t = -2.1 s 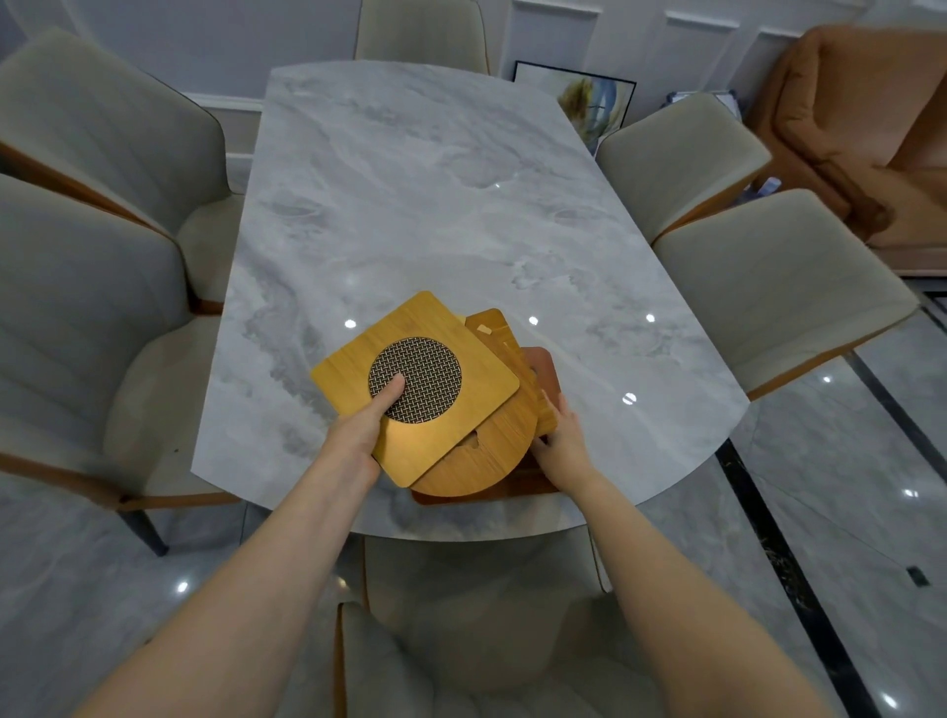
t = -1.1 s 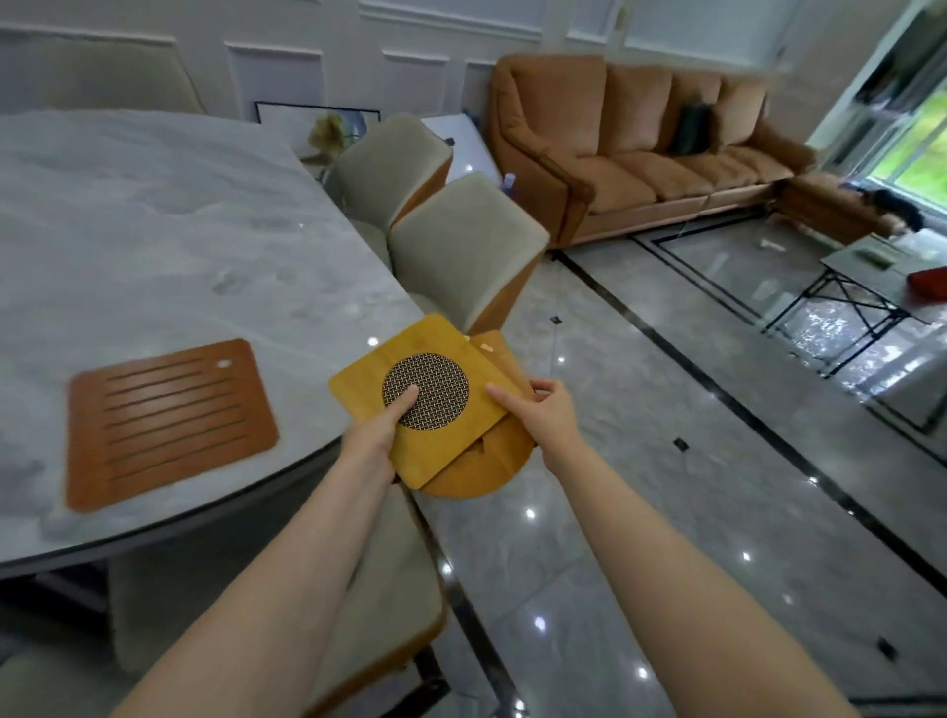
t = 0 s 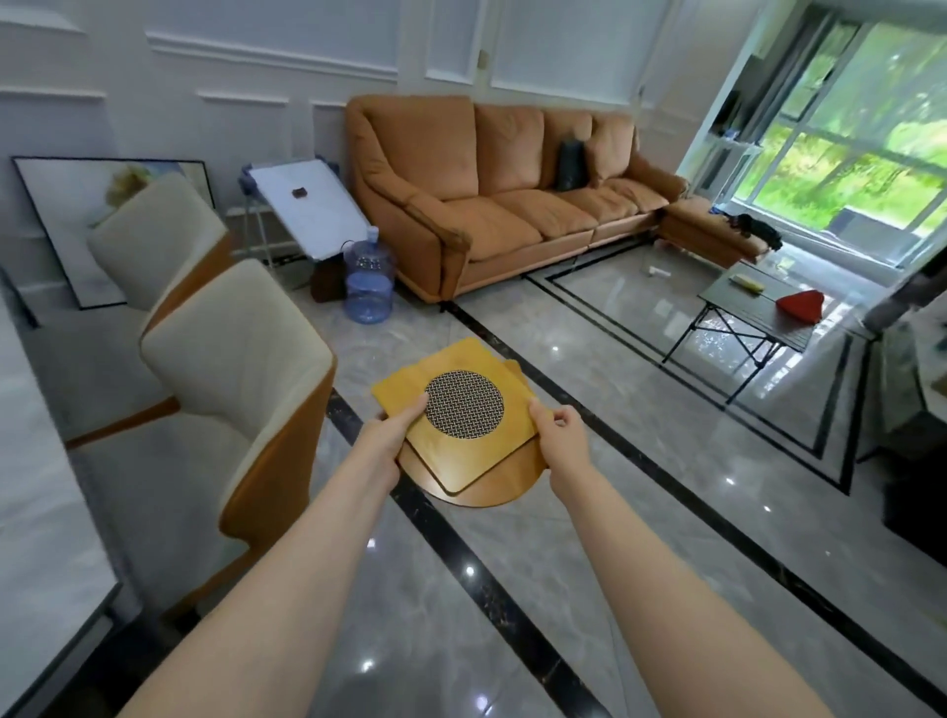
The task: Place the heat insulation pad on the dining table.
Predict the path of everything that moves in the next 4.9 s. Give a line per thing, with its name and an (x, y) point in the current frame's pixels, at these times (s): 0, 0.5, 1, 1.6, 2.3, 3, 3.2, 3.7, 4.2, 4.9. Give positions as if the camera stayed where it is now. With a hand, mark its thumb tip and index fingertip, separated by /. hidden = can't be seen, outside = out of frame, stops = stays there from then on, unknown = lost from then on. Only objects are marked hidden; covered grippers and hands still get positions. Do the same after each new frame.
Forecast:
yellow square pad with mesh center: (463, 406) (452, 285) (331, 225) (136, 211) outside outside outside outside outside outside
round smiley-face wooden pad: (481, 471) (475, 332) (354, 271) (185, 255) (63, 384) outside outside outside outside outside
left hand: (430, 395)/(419, 402) (422, 274)/(412, 294) (277, 224)/(288, 242) (83, 223)/(95, 244) (13, 417)/(20, 436) outside outside outside outside outside
right hand: (531, 397)/(545, 422) (500, 275)/(510, 288) (373, 215)/(375, 224) (169, 189)/(172, 203) (15, 307)/(31, 304) outside outside outside outside outside

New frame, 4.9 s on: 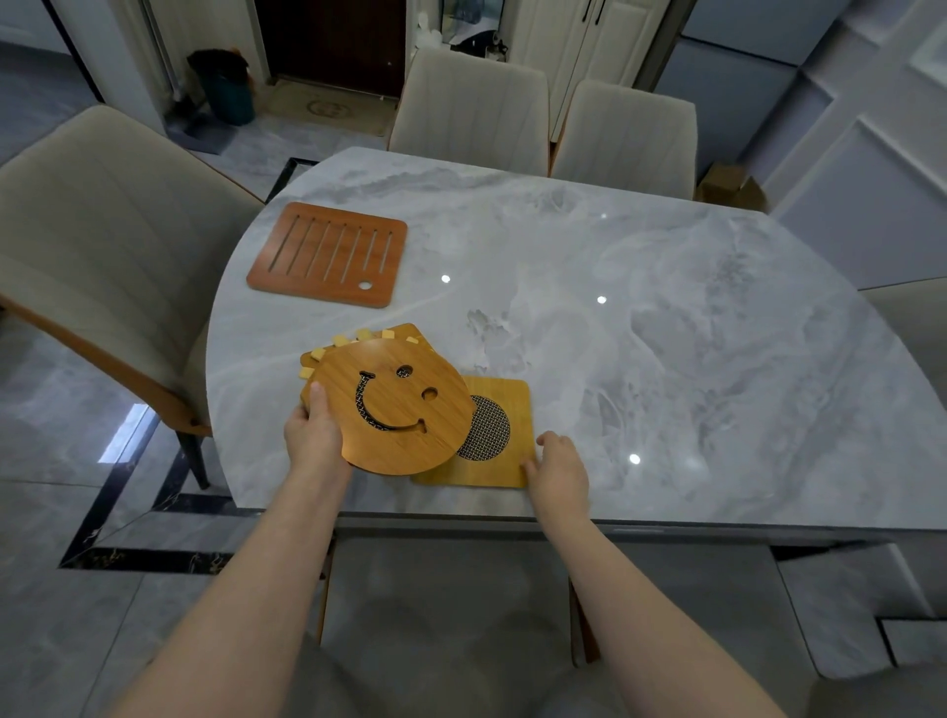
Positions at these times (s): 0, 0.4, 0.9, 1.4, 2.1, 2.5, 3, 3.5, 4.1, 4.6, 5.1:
round smiley-face wooden pad: (392, 406) (395, 409) (432, 430) (638, 523) outside outside (859, 485) (767, 467) (756, 445) (747, 438) (747, 439)
square wooden pad with petal cutouts: hidden hidden hidden hidden hidden (931, 448) (811, 414) (732, 436) (724, 439) stops
octagonal wooden pad with mesh center: hidden hidden hidden hidden hidden hidden (783, 470) (706, 466) (697, 440) (688, 437) (688, 438)
sunburst slatted bamboo pad: (346, 340) (350, 342) (394, 355) (629, 421) outside outside hidden hidden hidden hidden hidden
left hand: (317, 383)/(334, 389) (321, 386)/(338, 390) (356, 397)/(375, 402) (568, 457)/(574, 458) outside outside/(898, 528) (821, 466)/(790, 467) (741, 463)/(709, 467) (732, 442)/(698, 445) (723, 436)/(688, 440) (723, 437)/(689, 440)
right hand: (527, 458)/(536, 446) (485, 476)/(493, 437) (555, 436)/(540, 431) (705, 528)/(742, 527) outside outside outside/(936, 475) (844, 487)/(823, 482) (831, 476)/(835, 468) (793, 491)/(791, 456) (791, 489)/(788, 454)

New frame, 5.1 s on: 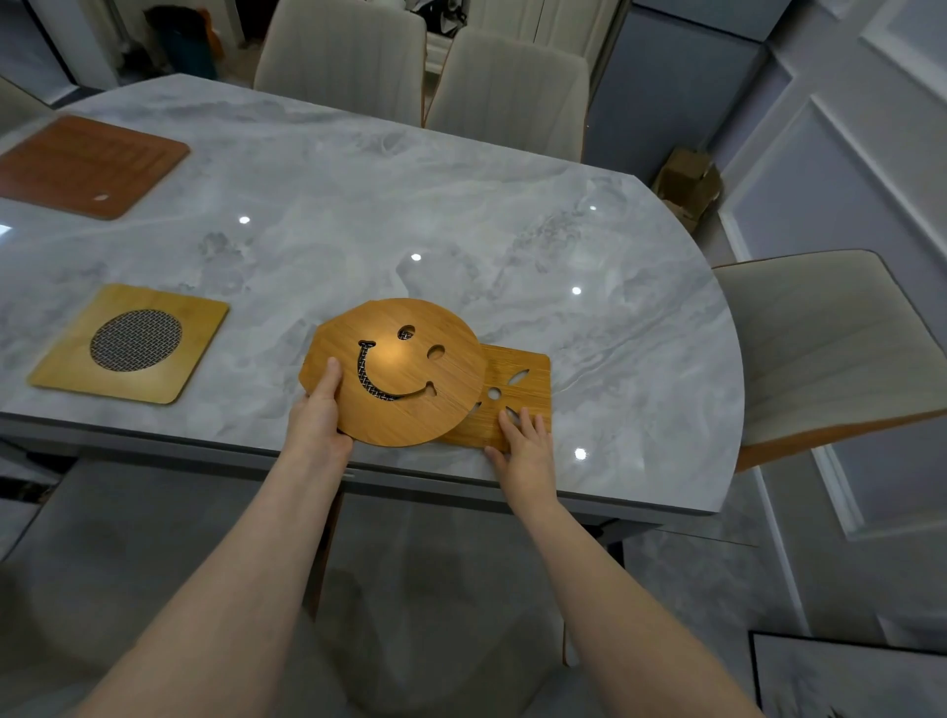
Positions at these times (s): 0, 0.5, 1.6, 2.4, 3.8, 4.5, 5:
round smiley-face wooden pad: (404, 372) (405, 371) (601, 431) outside (890, 248) (779, 225) (732, 224)
octagonal wooden pad with mesh center: (312, 358) (313, 358) (509, 378) outside (847, 221) (744, 216) (721, 244)
sunburst slatted bamboo pad: hidden hidden hidden hidden hidden (742, 243) (728, 267)
left hand: (341, 358)/(342, 368) (342, 360)/(342, 369) (540, 392)/(531, 394) outside (860, 228)/(829, 241) (753, 226)/(747, 234) (733, 248)/(713, 250)
right hand: (487, 441)/(505, 407) (487, 441)/(504, 407) (660, 454)/(619, 449) outside (931, 231)/(902, 242) (804, 200)/(775, 215) (744, 205)/(719, 219)

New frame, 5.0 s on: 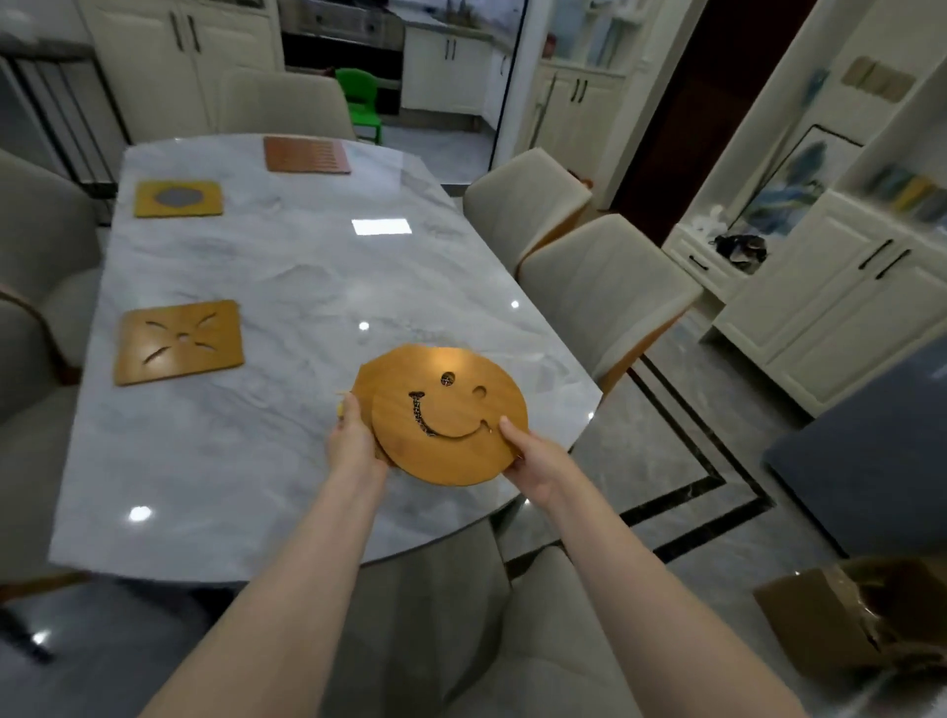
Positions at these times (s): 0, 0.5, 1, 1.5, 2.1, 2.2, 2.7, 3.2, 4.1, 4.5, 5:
round smiley-face wooden pad: (448, 415) (416, 418) (394, 457) (378, 456) (377, 452) (377, 453) (377, 453) (378, 453) (370, 460) stops
octagonal wooden pad with mesh center: (365, 385) (274, 423) (233, 426) (246, 427) (264, 428) (264, 430) (260, 433) (258, 435) (477, 400) (662, 378) (759, 342)
sunburst slatted bamboo pad: (342, 407) (172, 460) (132, 472) (150, 464) (170, 462) (171, 464) (163, 468) (159, 470) (397, 406) (600, 383) (681, 328)
left hand: (352, 390)/(375, 396) (184, 438)/(202, 445) (137, 447)/(166, 454) (159, 443)/(183, 455) (179, 438)/(208, 442) (181, 440)/(208, 443) (173, 445)/(205, 447) (172, 446)/(202, 450) (415, 391)/(423, 397) (620, 368)/(620, 375) (721, 322)/(717, 333)
right hand: (494, 418)/(488, 424) (463, 395)/(451, 408) (433, 428)/(430, 439) (411, 433)/(433, 417) (359, 506)/(363, 448) (359, 506)/(363, 450) (361, 507)/(364, 454) (364, 507)/(364, 455) (538, 402)/(505, 421) (698, 385)/(675, 395) (787, 357)/(775, 356)

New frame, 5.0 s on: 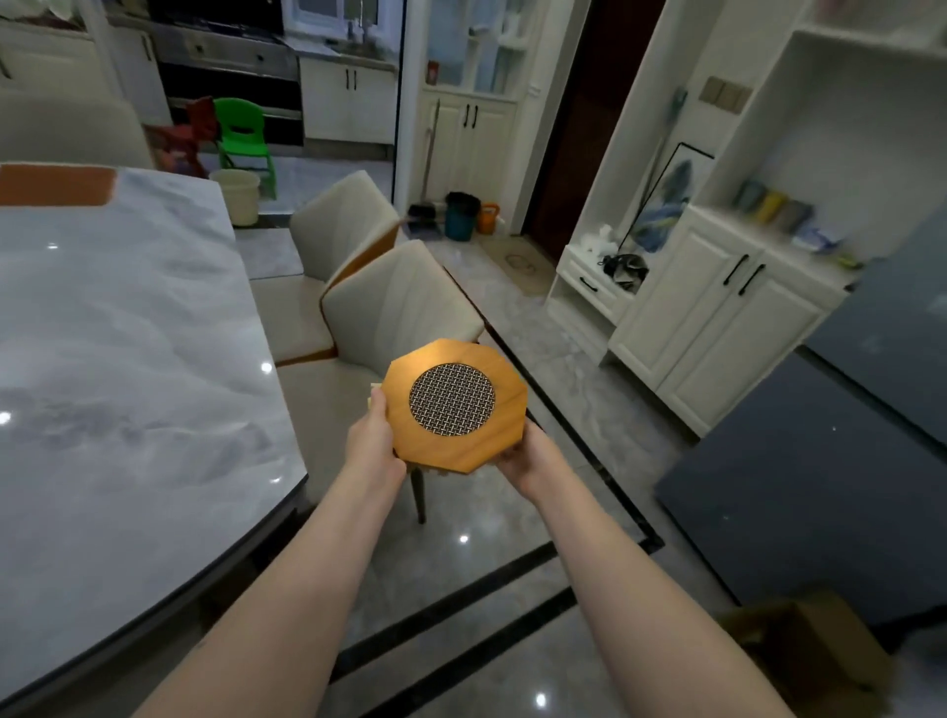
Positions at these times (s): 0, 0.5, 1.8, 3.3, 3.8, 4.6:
octagonal wooden pad with mesh center: (453, 401) (451, 284) (278, 298) (186, 376) (196, 368) (197, 364)
sunburst slatted bamboo pad: (348, 386) (479, 320) (318, 268) (192, 342) (198, 336) (200, 333)
left hand: (382, 382)/(398, 393) (400, 274)/(411, 287) (264, 299)/(257, 321) (187, 389)/(180, 407) (200, 383)/(194, 397) (199, 375)/(196, 397)
right hand: (500, 417)/(483, 417) (486, 293)/(477, 290) (290, 261)/(289, 261) (204, 326)/(189, 325) (205, 320)/(193, 318) (211, 318)/(194, 314)

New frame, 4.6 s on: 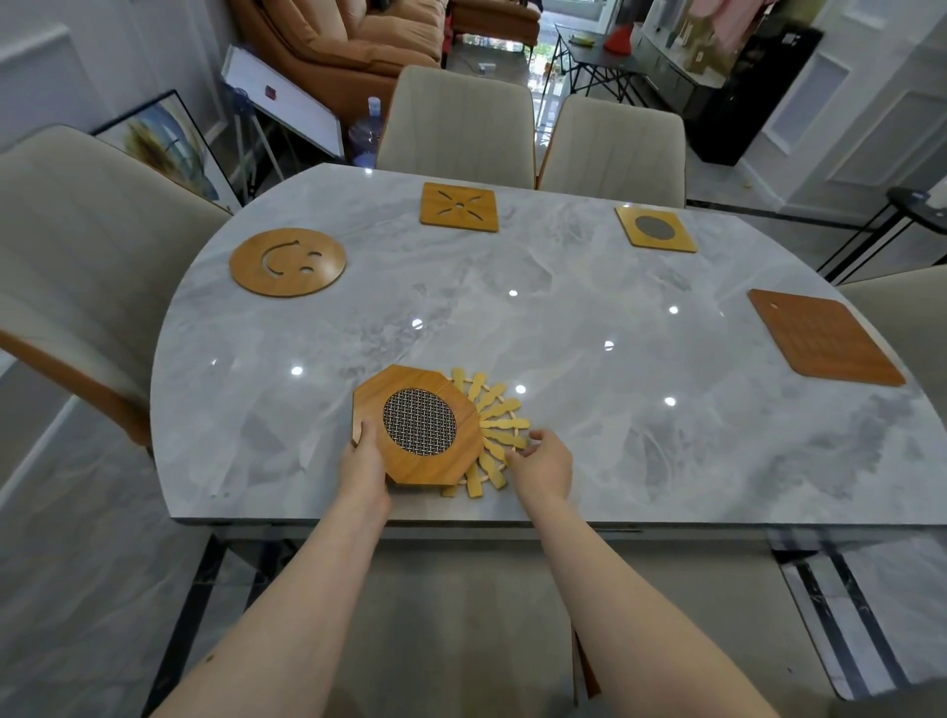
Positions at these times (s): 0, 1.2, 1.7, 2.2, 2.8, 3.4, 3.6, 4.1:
octagonal wooden pad with mesh center: (419, 422) (449, 446) (659, 535) outside (920, 538) (795, 449) (775, 450) (773, 445)
left hand: (373, 412)/(377, 421) (400, 432)/(412, 435) (605, 509)/(607, 503) outside/(918, 578) (889, 557)/(847, 528) (766, 466)/(733, 456) (748, 478)/(726, 463) (753, 479)/(713, 448)
right hand: (512, 448)/(529, 433) (520, 456)/(522, 446) (724, 575)/(715, 560) outside outside (827, 493)/(823, 466) (808, 486)/(811, 457) (804, 481)/(822, 447)

